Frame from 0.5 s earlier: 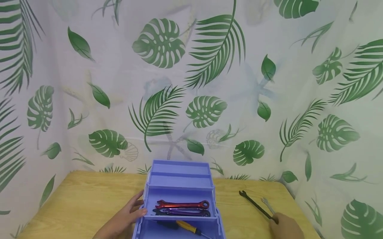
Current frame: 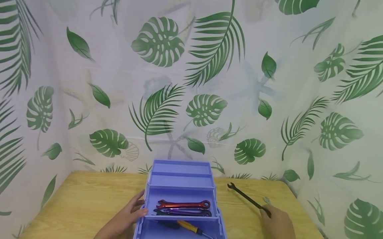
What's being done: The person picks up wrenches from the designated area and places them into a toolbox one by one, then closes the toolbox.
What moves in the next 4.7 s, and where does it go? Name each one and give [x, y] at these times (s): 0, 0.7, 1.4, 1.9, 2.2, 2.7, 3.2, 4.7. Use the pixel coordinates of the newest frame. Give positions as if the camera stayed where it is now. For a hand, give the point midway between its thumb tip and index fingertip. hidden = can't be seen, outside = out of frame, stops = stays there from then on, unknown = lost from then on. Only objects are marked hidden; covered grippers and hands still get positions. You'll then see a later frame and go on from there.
black wrench: [250, 200] [235, 190] [214, 197] [201, 206] [192, 209] [187, 208] stops
right hand: [261, 202] [248, 193] [231, 198] [222, 203] [216, 204] [211, 203] [208, 201] [230, 206]

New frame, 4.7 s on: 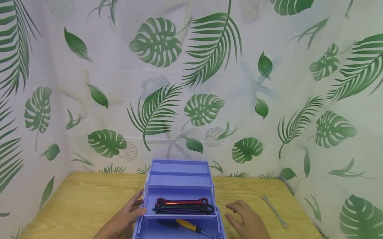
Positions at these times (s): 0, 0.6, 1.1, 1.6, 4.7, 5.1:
silver wrench: [274, 211] [274, 211] [274, 211] [274, 211] [265, 205] [248, 198]
right hand: [228, 204] [231, 206] [246, 206] [276, 210] [268, 204] [253, 196]

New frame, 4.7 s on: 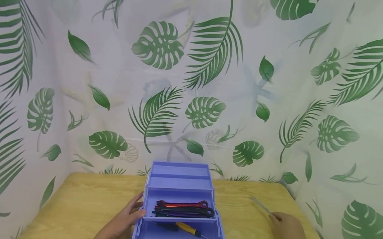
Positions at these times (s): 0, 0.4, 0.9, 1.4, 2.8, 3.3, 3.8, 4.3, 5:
silver wrench: [266, 209] [249, 202] [237, 198] [214, 199] [185, 214] [191, 218] stops
right hand: [269, 208] [254, 200] [242, 197] [223, 196] [209, 195] [226, 189] [224, 196] [219, 195] [217, 194]

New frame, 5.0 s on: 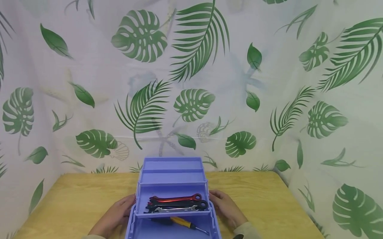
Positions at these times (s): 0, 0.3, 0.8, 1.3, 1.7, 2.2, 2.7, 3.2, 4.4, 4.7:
purple toolbox with white lid: [173, 202] [173, 202] [173, 203] [173, 202] [173, 200] [175, 200] [174, 199] [175, 199] [177, 189] [177, 189]
left hand: [147, 189] [148, 189] [148, 189] [148, 187] [146, 183] [143, 178] [141, 177] unknown
right hand: [211, 187] [211, 187] [211, 188] [211, 185] [213, 183] [218, 179] [219, 178] [219, 175] [213, 181] [213, 181]

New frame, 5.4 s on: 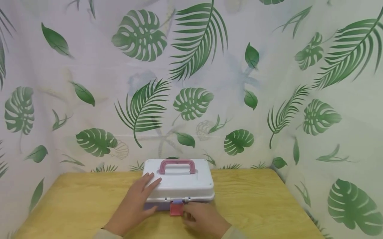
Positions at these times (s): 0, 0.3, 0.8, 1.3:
right hand: [189, 209] [189, 213] [189, 208] [188, 191]

